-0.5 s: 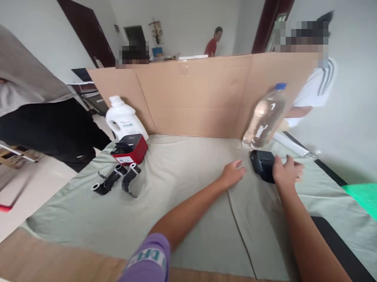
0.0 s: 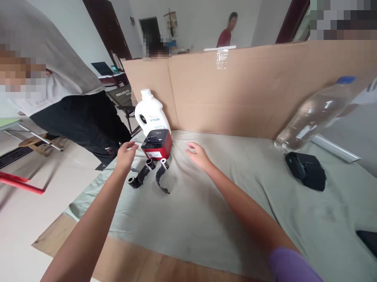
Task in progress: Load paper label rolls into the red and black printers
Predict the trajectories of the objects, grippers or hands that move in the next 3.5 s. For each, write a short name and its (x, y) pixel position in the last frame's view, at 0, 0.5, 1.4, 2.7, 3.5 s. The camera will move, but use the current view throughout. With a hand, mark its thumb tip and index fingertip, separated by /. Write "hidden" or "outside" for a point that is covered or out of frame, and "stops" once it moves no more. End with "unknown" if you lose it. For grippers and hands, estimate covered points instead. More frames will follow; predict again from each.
red label printer with black lid: (157, 144) (160, 139) (222, 171) (221, 173) (223, 174)
left hand: (139, 144)/(137, 142) (150, 143)/(149, 137) (214, 188)/(207, 165) (214, 191)/(209, 176) (213, 190)/(209, 175)
right hand: (187, 150)/(185, 144) (158, 151)/(170, 130) (224, 189)/(239, 166) (226, 191)/(239, 169) (222, 171)/(217, 169)

